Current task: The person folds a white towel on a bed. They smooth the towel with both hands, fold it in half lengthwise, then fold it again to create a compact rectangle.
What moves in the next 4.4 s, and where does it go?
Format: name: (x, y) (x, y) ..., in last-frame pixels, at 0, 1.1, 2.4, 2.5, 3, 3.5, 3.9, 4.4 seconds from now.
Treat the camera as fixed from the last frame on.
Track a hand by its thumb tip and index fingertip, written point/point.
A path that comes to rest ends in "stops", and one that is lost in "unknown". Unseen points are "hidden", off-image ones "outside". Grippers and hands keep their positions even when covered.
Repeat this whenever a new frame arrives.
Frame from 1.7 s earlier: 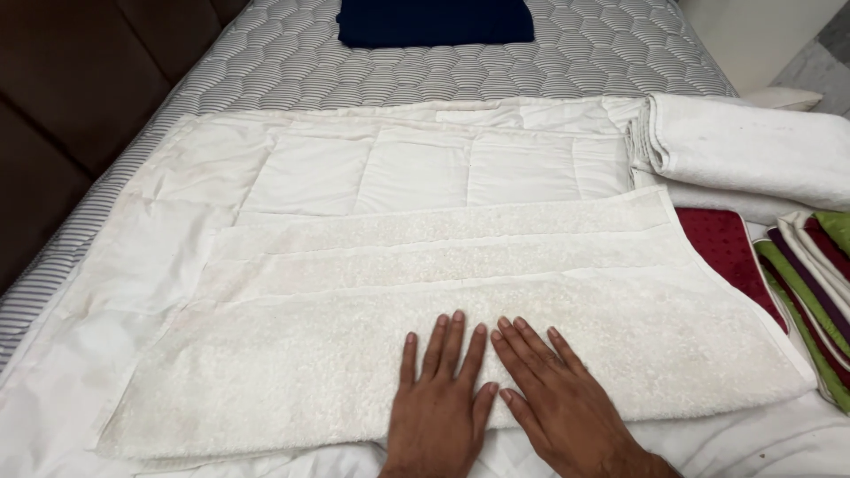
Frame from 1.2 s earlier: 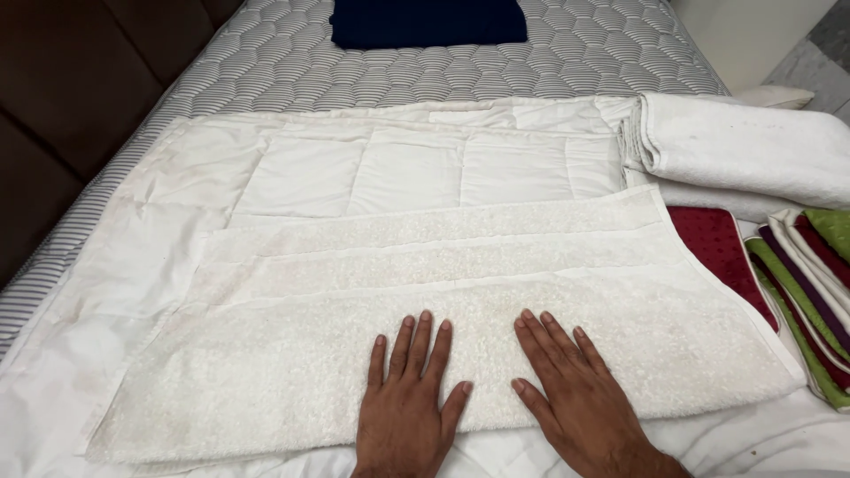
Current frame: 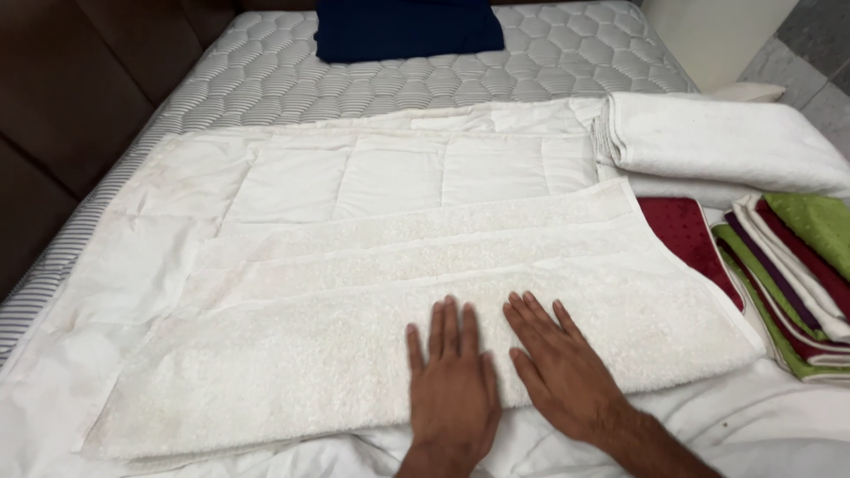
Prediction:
left hand: (486, 360)/(462, 311) (524, 346)/(505, 301) (586, 334)/(563, 297) (585, 334)/(562, 296) (614, 329)/(586, 287) (616, 329)/(588, 292) (622, 327)/(591, 288) (574, 314)/(555, 267)
right hand: (513, 355)/(513, 308) (537, 361)/(529, 314) (594, 337)/(598, 295) (594, 334)/(599, 294) (608, 330)/(610, 294) (620, 315)/(638, 272) (621, 310)/(634, 269) (604, 298)/(621, 270)

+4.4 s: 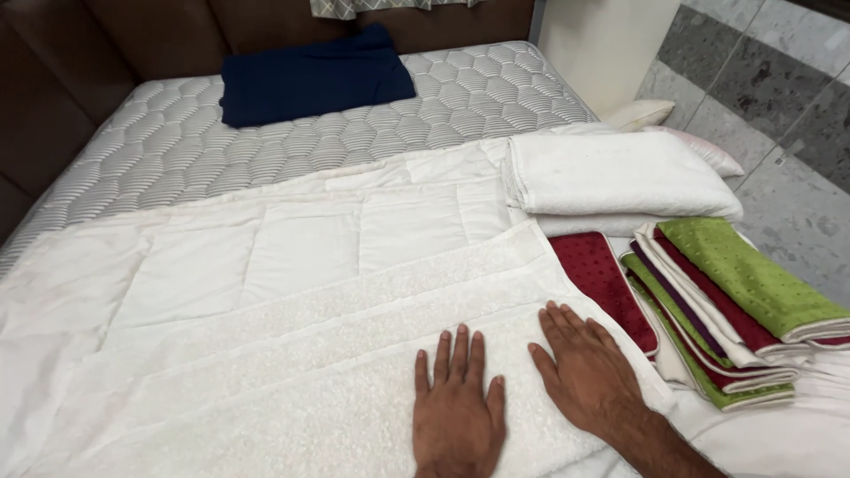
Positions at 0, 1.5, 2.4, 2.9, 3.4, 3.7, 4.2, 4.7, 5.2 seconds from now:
left hand: (500, 379)/(473, 335) (487, 346)/(455, 312) (497, 317)/(473, 285) (480, 293)/(464, 261) (438, 304)/(418, 270) (416, 309)/(406, 277) (378, 324)/(361, 293) (373, 320)/(356, 290) (409, 344)/(384, 313)
right hand: (534, 350)/(548, 315) (521, 320)/(552, 284) (502, 300)/(525, 264) (493, 284)/(501, 249) (482, 289)/(493, 256) (440, 311)/(447, 277) (441, 314)/(451, 277) (421, 311)/(431, 275) (428, 343)/(435, 309)

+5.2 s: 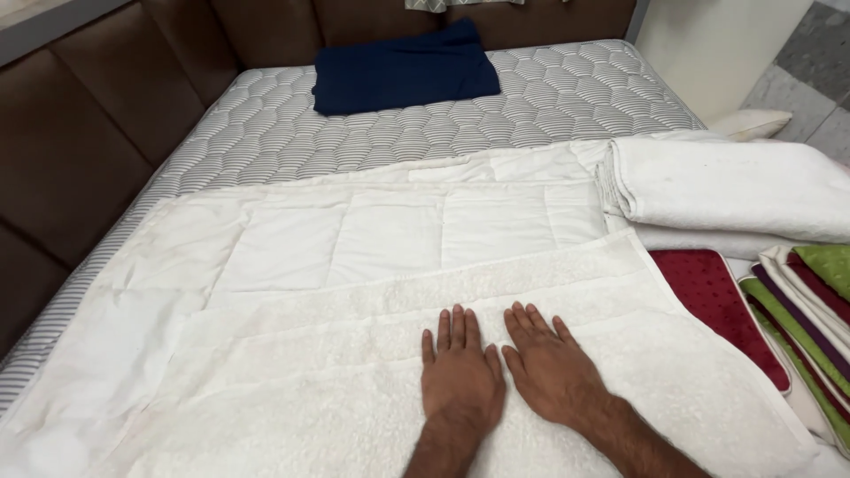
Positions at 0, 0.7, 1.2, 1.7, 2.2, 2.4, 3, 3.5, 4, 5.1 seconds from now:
left hand: (489, 348)/(462, 312) (487, 370)/(459, 334) (473, 431)/(451, 378) (513, 456)/(490, 401) (495, 452)/(463, 393) (453, 442)/(423, 392) (424, 435)/(402, 382) (389, 442)/(374, 386) (344, 429)/(325, 386) (298, 444)/(287, 394)
right hand: (508, 350)/(514, 314) (520, 389)/(527, 345) (538, 416)/(545, 364) (535, 440)/(534, 387) (532, 435)/(539, 377) (513, 432)/(522, 372) (458, 442)/(464, 382) (454, 445)/(467, 378) (419, 446)/(420, 383) (348, 443)/(361, 387)

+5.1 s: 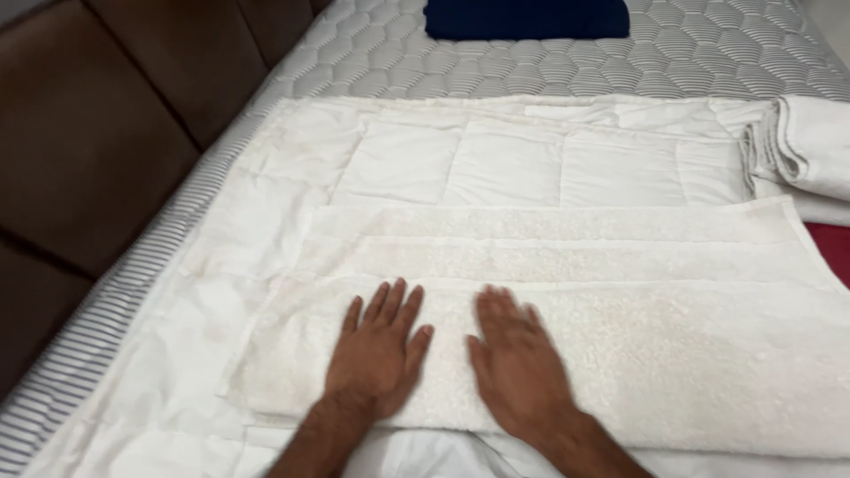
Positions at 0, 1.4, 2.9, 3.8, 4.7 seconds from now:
left hand: (425, 333)/(413, 290) (352, 304)/(322, 281) (372, 277)/(350, 245) (374, 240)/(360, 211) (375, 242)/(361, 213)
right hand: (468, 343)/(480, 299) (375, 342)/(383, 298) (438, 282)/(451, 248) (453, 244)/(439, 195) (452, 251)/(437, 218)

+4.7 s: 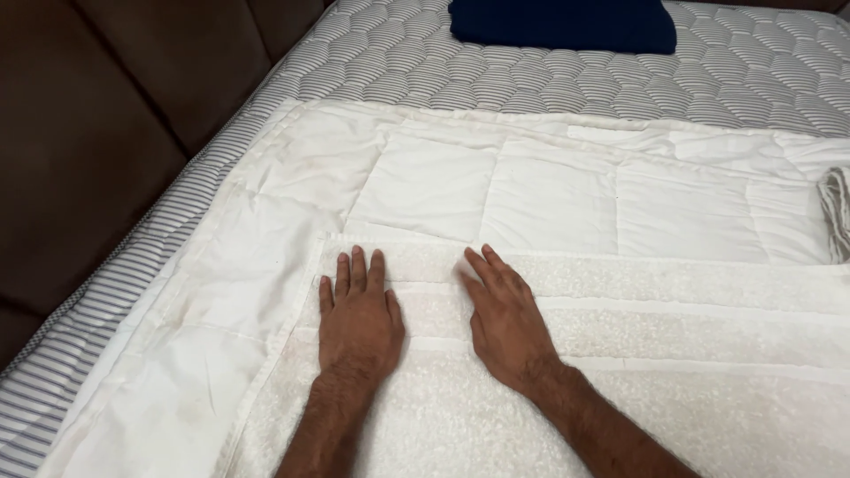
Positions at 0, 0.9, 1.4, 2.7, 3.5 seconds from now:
left hand: (391, 292)/(374, 254) (426, 282)/(414, 244) (412, 280)/(387, 241) (529, 310)/(516, 267) (575, 310)/(561, 268)
right hand: (482, 307)/(465, 266) (450, 302)/(452, 259) (468, 306)/(485, 259) (547, 312)/(559, 266) (597, 325)/(601, 280)

